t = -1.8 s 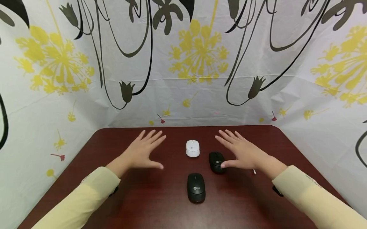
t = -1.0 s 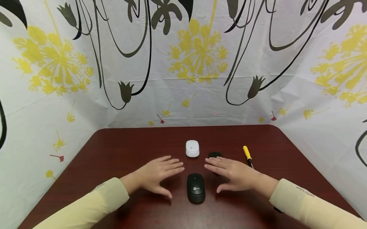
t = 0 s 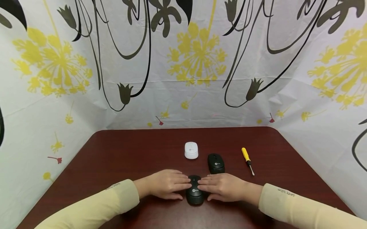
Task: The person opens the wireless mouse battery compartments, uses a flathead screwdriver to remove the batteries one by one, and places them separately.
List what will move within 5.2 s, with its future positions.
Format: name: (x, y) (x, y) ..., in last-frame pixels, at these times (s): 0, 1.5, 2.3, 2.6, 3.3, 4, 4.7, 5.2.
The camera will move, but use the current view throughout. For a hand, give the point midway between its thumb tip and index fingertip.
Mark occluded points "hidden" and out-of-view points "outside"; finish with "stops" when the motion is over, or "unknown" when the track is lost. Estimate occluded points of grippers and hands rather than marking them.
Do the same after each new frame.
black wireless mouse with gray underside: (195, 190) (194, 185) (193, 173) (192, 173) (191, 177) (191, 181) (191, 183) (190, 184)
left hand: (190, 193) (192, 184) (191, 172) (190, 169) (189, 170) (190, 177) (190, 179) (191, 180)
right hand: (206, 194) (203, 187) (202, 171) (200, 169) (200, 169) (199, 174) (199, 172) (194, 173)

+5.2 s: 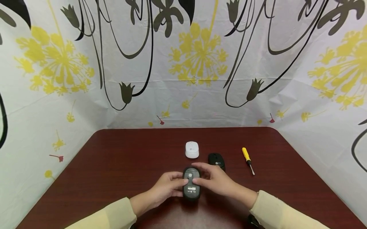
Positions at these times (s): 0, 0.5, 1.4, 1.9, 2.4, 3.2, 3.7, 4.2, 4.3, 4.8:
dark curved battery cover: (195, 173) (194, 173) (194, 171) (194, 165) (203, 160) (211, 182) (211, 186) stops
right hand: (195, 172) (194, 174) (194, 171) (197, 165) (208, 160) (216, 179) (217, 185) stops

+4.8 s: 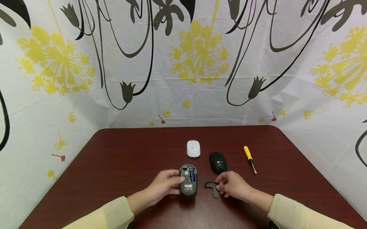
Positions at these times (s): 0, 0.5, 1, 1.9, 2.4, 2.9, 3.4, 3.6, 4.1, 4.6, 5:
yellow-handled flathead screwdriver: (250, 159) (250, 159) (250, 159) (250, 159) (250, 159) (250, 159) (249, 159) (250, 160) (248, 152) (241, 149) (228, 148)
right hand: (220, 187) (220, 186) (224, 170) (248, 144) (253, 148) (251, 152) (250, 153) (250, 153) (251, 142) (244, 137) (232, 137)

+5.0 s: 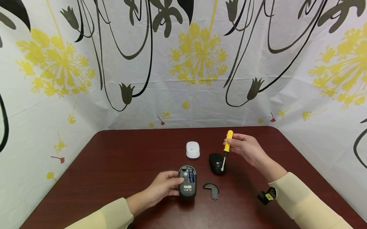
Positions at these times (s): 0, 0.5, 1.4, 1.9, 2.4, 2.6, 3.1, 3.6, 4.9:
black wireless mouse with gray underside: (188, 182) (189, 182) (188, 182) (188, 183) (189, 185) (190, 185) (192, 188) stops
yellow-handled flathead screwdriver: (227, 149) (214, 149) (198, 160) (194, 167) (197, 158) (200, 154) (202, 155) (202, 157) (201, 161)
blue battery: (192, 176) (193, 177) (192, 177) (192, 178) (194, 179) (194, 179) (196, 182) stops
left hand: (188, 178) (189, 178) (189, 179) (188, 179) (189, 181) (190, 181) (192, 183) stops
right hand: (231, 138) (219, 140) (202, 157) (197, 166) (199, 154) (202, 147) (206, 144) (206, 149) (205, 153)

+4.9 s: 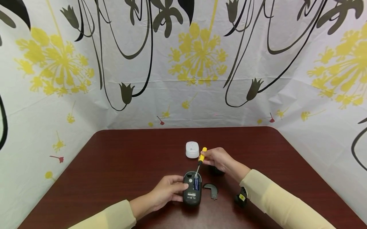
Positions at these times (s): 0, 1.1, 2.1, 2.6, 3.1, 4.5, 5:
yellow-handled flathead screwdriver: (201, 160) (201, 158) (232, 145) (241, 149) (242, 153) (242, 157) (242, 157)
right hand: (205, 153) (206, 149) (237, 133) (244, 139) (244, 144) (243, 151) (244, 150)

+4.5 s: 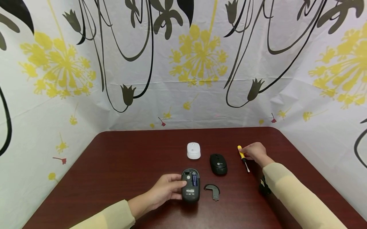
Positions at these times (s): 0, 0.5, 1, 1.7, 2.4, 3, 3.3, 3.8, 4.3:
black wireless mouse with gray underside: (191, 186) (191, 185) (191, 185) (192, 187) (192, 190) (192, 192) stops
right hand: (244, 152) (246, 150) (235, 141) (209, 163) (202, 177) (201, 181) (200, 181) (200, 182) (200, 178)

